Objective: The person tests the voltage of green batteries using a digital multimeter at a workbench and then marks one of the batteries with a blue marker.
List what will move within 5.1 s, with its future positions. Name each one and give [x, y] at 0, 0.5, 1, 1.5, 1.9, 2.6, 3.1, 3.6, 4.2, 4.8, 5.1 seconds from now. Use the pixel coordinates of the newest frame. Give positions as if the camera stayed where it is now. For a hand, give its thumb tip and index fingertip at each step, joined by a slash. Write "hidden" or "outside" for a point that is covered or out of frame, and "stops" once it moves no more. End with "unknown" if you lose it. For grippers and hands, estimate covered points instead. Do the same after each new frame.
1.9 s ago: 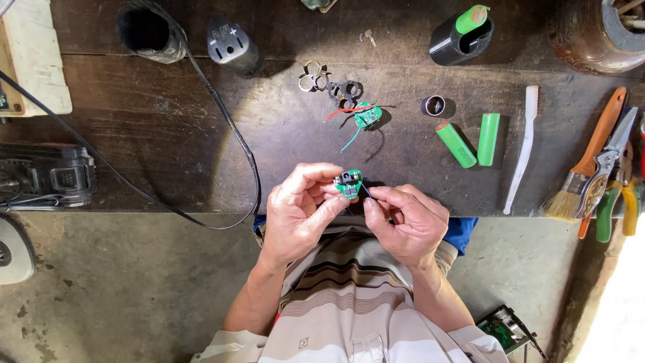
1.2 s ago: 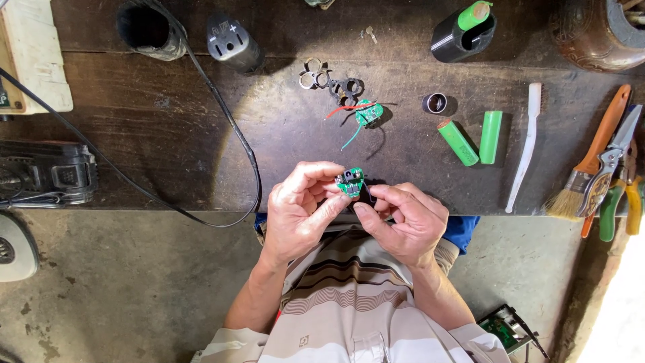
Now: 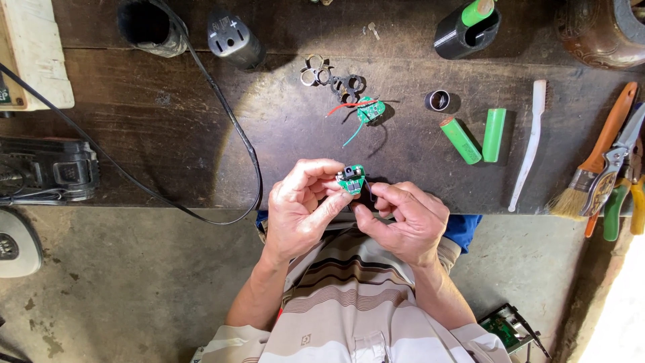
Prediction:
right hand: [357, 200]/[374, 189] [369, 193]/[372, 189] [373, 194]/[377, 191] [371, 194]/[375, 189] [371, 190]/[375, 186] stops

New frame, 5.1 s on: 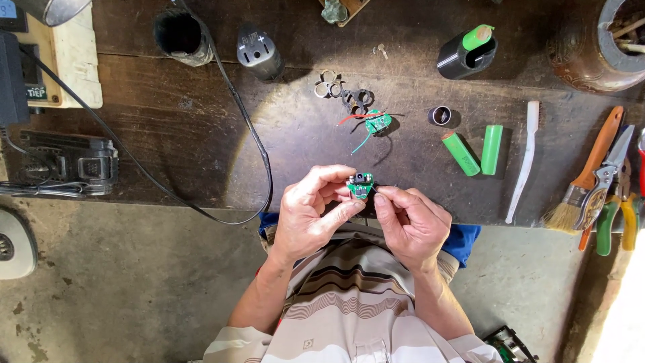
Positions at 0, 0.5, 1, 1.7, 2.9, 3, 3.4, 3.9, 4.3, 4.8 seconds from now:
small green circuit board with blue and black wires: [361, 186] [363, 187] [364, 189] [369, 197] [392, 193] [392, 192] [392, 191] [386, 193] [390, 194] [400, 197]
left hand: [360, 205]/[351, 171] [356, 201]/[354, 172] [357, 200]/[355, 177] [357, 206]/[356, 179] [360, 198]/[370, 192] [363, 199]/[371, 193] [365, 193]/[370, 191] [363, 207]/[368, 186] [375, 199]/[381, 187] [374, 211]/[377, 188]
right hand: [378, 191]/[380, 193] [378, 191]/[380, 193] [377, 195]/[381, 197] [363, 214]/[383, 179] [382, 205]/[401, 177] [383, 204]/[401, 176] [383, 203]/[402, 176] [377, 204]/[397, 178] [379, 204]/[399, 178] [390, 212]/[408, 182]

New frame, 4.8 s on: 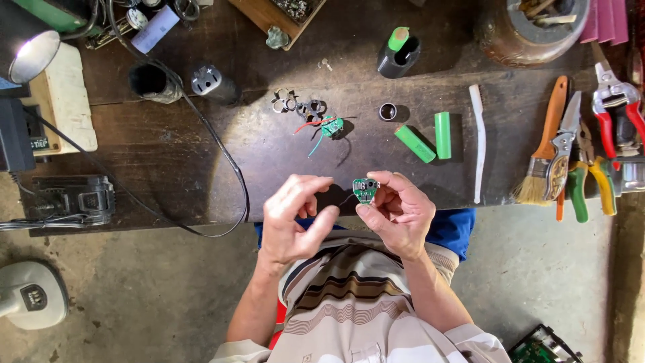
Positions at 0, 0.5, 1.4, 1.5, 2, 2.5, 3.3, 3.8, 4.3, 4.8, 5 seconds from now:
small green circuit board with blue and black wires: [365, 191] [359, 200] [393, 178] [395, 173] [404, 159] stops
black battery pack casing with a green cell: [399, 55] [399, 55] [333, 160] stops
green cylindrical battery: [415, 143] [415, 143] [415, 143] [415, 143] [415, 143] [427, 147] [357, 257] [401, 259] [412, 238] [423, 202] [431, 174]
red digital multimeter: hidden hidden hidden hidden hidden hidden hidden hidden [455, 235] [444, 190] [448, 168]
red and black multimeter probes: hidden hidden hidden hidden hidden hidden hidden hidden hidden [483, 201] [493, 219]
left hand: [335, 204]/[332, 182] [406, 73]/[404, 17] [349, 172]/[336, 136] [344, 167]/[327, 132] [343, 202]/[326, 187] [343, 208]/[338, 203] [369, 261]/[374, 249] [415, 261]/[421, 258] [442, 225]/[450, 215] [440, 191]/[449, 175] [444, 168]/[456, 160]
right hand: [358, 205]/[370, 175] [354, 215]/[362, 187] [391, 189]/[401, 168] [394, 182]/[404, 159] [443, 163]/[446, 159] [428, 150]/[439, 146] [436, 185]/[437, 183] [416, 201]/[424, 181] [423, 255]/[495, 219] [422, 233]/[497, 201] [461, 231]/[474, 215]

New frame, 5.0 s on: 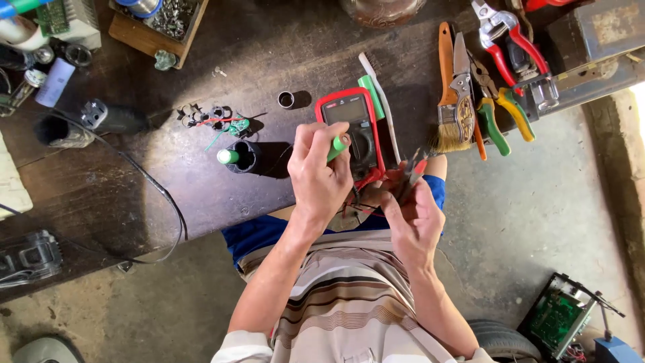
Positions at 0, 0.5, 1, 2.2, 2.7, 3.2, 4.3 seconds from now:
green cylindrical battery: [337, 147] [351, 159] [352, 166] [340, 192] [322, 229] [325, 240] [323, 264]
red and black multimeter probes: [412, 175] [409, 184] [410, 208] [401, 215] [370, 234] [351, 240] [348, 249]
left hand: [341, 138]/[347, 128] [354, 150]/[356, 140] [355, 147]/[361, 141] [365, 196]/[356, 167] [327, 235]/[330, 216] [310, 239]/[317, 233] [322, 258]/[325, 243]
right hand: [387, 195]/[395, 176] [382, 181]/[387, 170] [387, 210]/[379, 202] [396, 217]/[388, 199] [359, 229]/[354, 219] [346, 233]/[335, 224] [338, 234]/[325, 228]

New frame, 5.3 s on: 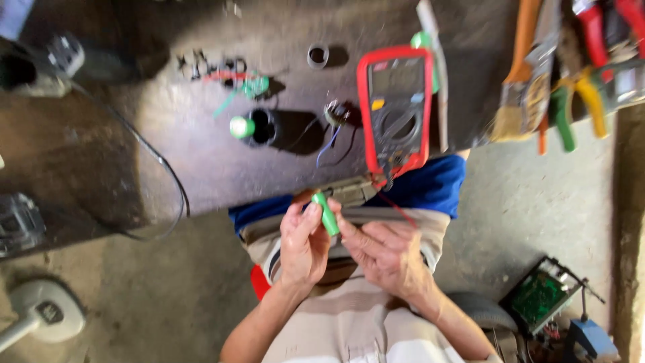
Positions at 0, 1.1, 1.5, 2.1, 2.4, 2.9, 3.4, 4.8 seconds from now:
green cylindrical battery: [326, 214] [328, 217] [420, 276] [436, 157] [442, 110] stops
green cylindrical battery: [427, 55] [427, 55] [427, 55] [427, 55] [424, 76] [442, 245] [397, 249] [358, 217]
red and black multimeter probes: [353, 232] [359, 228] [437, 249] [455, 216] [454, 203] [455, 214] [419, 224] [385, 237]
left hand: [317, 206]/[317, 192] [322, 210]/[322, 195] [452, 274]/[446, 260] [481, 81]/[468, 73] [414, 91]/[421, 45] [449, 235]/[457, 219] [404, 245]/[404, 227] [348, 204]/[347, 195]
right hand: [350, 239]/[333, 221] [355, 238]/[346, 228] [417, 270]/[396, 231] [438, 211]/[434, 202] [439, 201]/[435, 189] [453, 203]/[447, 189] [415, 222]/[408, 198] [381, 243]/[376, 226]

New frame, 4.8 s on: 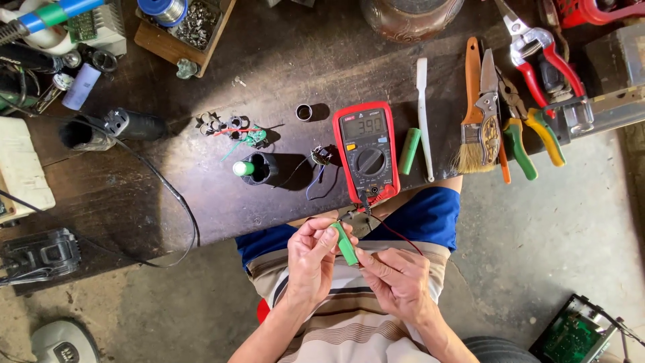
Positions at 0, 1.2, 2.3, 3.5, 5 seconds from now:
green cylindrical battery: [345, 243] [323, 205] [358, 68] stops
red and black multimeter probes: [367, 260] [388, 221] hidden hidden hidden
left hand: [335, 231]/[335, 223] [327, 210]/[321, 194] [383, 91]/[354, 31] [414, 242]/[418, 232] [428, 145]/[430, 121]
right hand: [365, 266]/[358, 249] [378, 218]/[376, 237] [366, 166]/[384, 145] [623, 68]/[607, 76] outside

